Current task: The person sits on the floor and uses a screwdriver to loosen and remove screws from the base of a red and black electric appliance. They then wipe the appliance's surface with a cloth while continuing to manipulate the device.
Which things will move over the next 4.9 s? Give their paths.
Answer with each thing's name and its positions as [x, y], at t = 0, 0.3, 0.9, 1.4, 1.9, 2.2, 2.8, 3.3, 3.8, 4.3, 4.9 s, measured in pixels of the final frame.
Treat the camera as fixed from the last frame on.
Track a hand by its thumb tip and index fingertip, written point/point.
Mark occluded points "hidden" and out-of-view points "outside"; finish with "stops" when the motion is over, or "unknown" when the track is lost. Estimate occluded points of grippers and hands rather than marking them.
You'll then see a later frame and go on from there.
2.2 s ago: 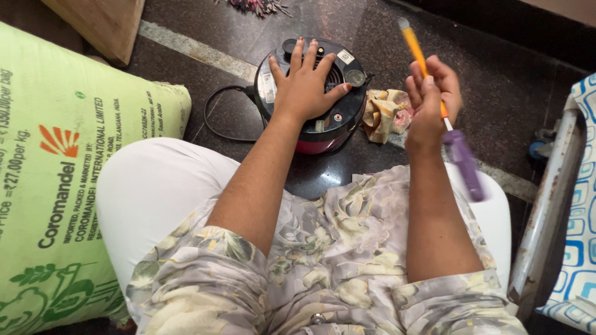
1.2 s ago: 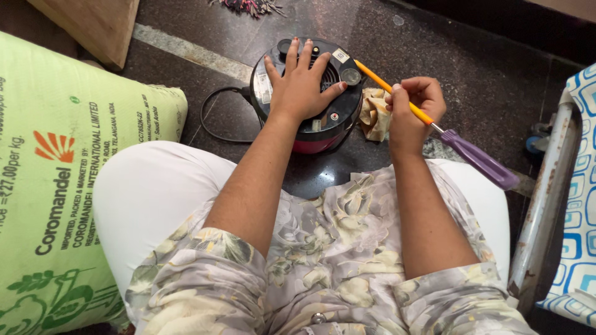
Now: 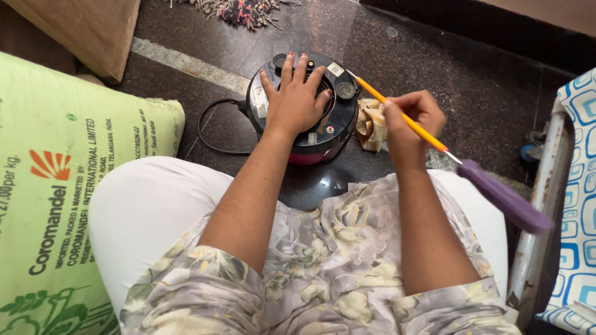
screwdriver with yellow shaft and purple handle: [443, 150] [469, 154] [468, 146] [465, 145] [461, 147] [469, 147] [445, 152] [402, 160] [403, 146] [404, 147] [413, 159]
red and black electric appliance with cord: [303, 108] [303, 108] [303, 108] [299, 111] [298, 110] [293, 110] [260, 103] [249, 103] [251, 101] [297, 100] [300, 101]
left hand: [328, 93]/[321, 68] [327, 96]/[320, 69] [347, 105]/[328, 76] [344, 93]/[339, 88] [339, 97]/[343, 87] [327, 102]/[342, 92] [281, 78]/[287, 69] [284, 91]/[262, 66] [273, 64]/[261, 62] [282, 87]/[277, 86] [310, 106]/[281, 67]
right hand: [389, 104]/[391, 106] [410, 110]/[405, 113] [394, 114]/[391, 100] [389, 115]/[389, 102] [389, 113]/[386, 101] [389, 115]/[388, 106] [365, 113]/[360, 106] [336, 118]/[330, 104] [354, 99]/[339, 100] [358, 98]/[347, 99] [343, 118]/[336, 107]

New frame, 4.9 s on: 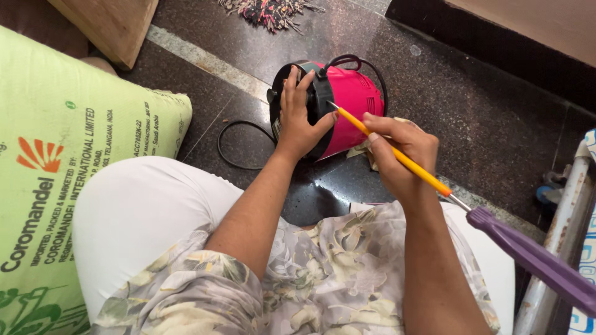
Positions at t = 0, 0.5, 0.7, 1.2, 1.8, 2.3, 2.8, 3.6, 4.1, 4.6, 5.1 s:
screwdriver with yellow shaft and purple handle: [446, 191] [402, 202] [422, 202] [414, 199] [413, 201] [421, 196] [447, 179] [442, 175] [430, 189] [448, 188] [417, 197]
left hand: [336, 116]/[311, 72] [336, 116]/[311, 74] [336, 116]/[311, 73] [335, 117]/[310, 74] [336, 118]/[311, 75] [335, 116]/[310, 74] [335, 116]/[310, 73] [386, 181]/[378, 185] [302, 97]/[303, 100] [247, 104]/[228, 49] [337, 115]/[315, 66]
right hand: [373, 136]/[368, 123] [353, 137]/[351, 121] [359, 139]/[356, 126] [357, 133]/[354, 121] [358, 135]/[356, 122] [361, 131]/[357, 119] [376, 122]/[367, 112] [374, 119]/[367, 110] [372, 123]/[370, 109] [375, 132]/[369, 120] [360, 135]/[355, 122]

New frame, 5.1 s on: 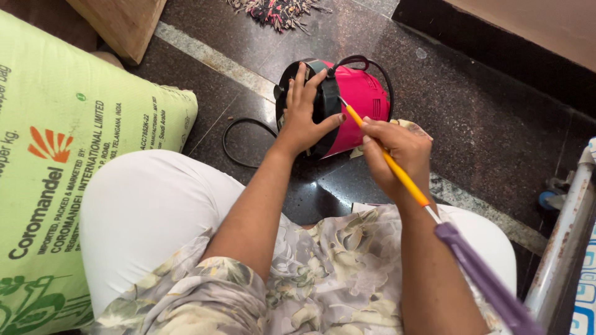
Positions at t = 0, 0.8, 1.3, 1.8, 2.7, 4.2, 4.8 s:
screwdriver with yellow shaft and purple handle: [425, 203] [401, 204] [407, 201] [414, 200] [412, 201] [410, 199] [408, 197]
left hand: [343, 119]/[324, 70] [341, 120]/[315, 80] stops

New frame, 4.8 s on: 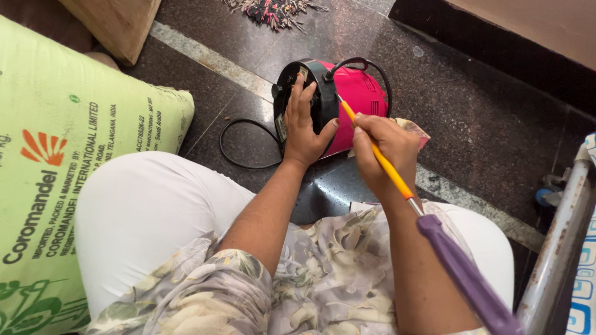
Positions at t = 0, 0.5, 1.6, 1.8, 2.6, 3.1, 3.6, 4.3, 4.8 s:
screwdriver with yellow shaft and purple handle: [408, 195] [405, 200] [352, 211] [349, 222] [341, 220] [338, 221] [341, 222] [352, 216] [344, 216]
left hand: [338, 121]/[313, 83] [339, 120]/[312, 83] [315, 110]/[314, 89] [315, 107]/[316, 92] [318, 109]/[317, 91] [320, 110]/[318, 91] stops
right hand: [359, 129]/[356, 120] [357, 131]/[354, 121] [322, 160]/[317, 144] [324, 162]/[319, 143] [319, 156]/[318, 138] [321, 159]/[317, 138] [322, 157]/[319, 139] [325, 152]/[322, 134] [321, 150]/[318, 134]

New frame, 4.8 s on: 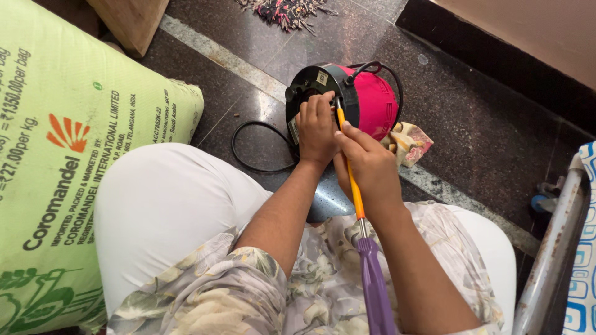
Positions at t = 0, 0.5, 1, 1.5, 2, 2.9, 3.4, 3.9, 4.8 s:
screwdriver with yellow shaft and purple handle: [360, 215] [358, 219] [362, 220] [352, 223] [348, 228] [368, 233] [360, 234] [355, 235] [354, 237]
right hand: [339, 149]/[336, 134] [336, 159]/[334, 144] [337, 160]/[336, 144] [335, 165]/[331, 147] [332, 154]/[339, 143] [341, 129]/[344, 120] [335, 132]/[340, 131] stops

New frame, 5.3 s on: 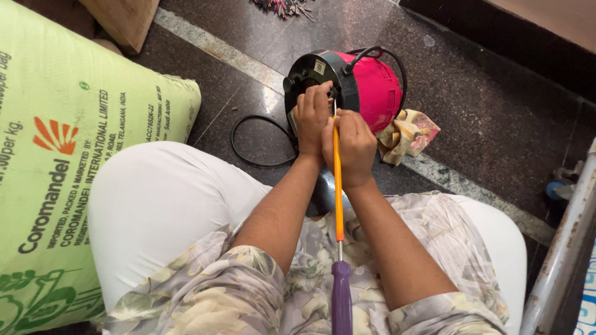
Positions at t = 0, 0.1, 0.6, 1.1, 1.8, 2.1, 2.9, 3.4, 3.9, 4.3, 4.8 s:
screwdriver with yellow shaft and purple handle: [340, 231] [344, 231] [343, 229] [344, 231] [336, 232] [337, 229] [400, 228] [407, 233] [405, 229] [398, 230] [409, 233]
left hand: [330, 103]/[330, 82] [329, 103]/[330, 83] [328, 101]/[331, 84] [327, 104]/[329, 84] [330, 103]/[331, 86] [331, 108]/[333, 87] [337, 108]/[329, 97] [349, 124]/[327, 101] stops
right hand: [330, 121]/[336, 120] [331, 122]/[337, 121] [330, 121]/[337, 119] [330, 130]/[332, 119] [330, 129]/[332, 121] [331, 130]/[333, 126] [352, 121]/[356, 120] [348, 125]/[354, 122] stops

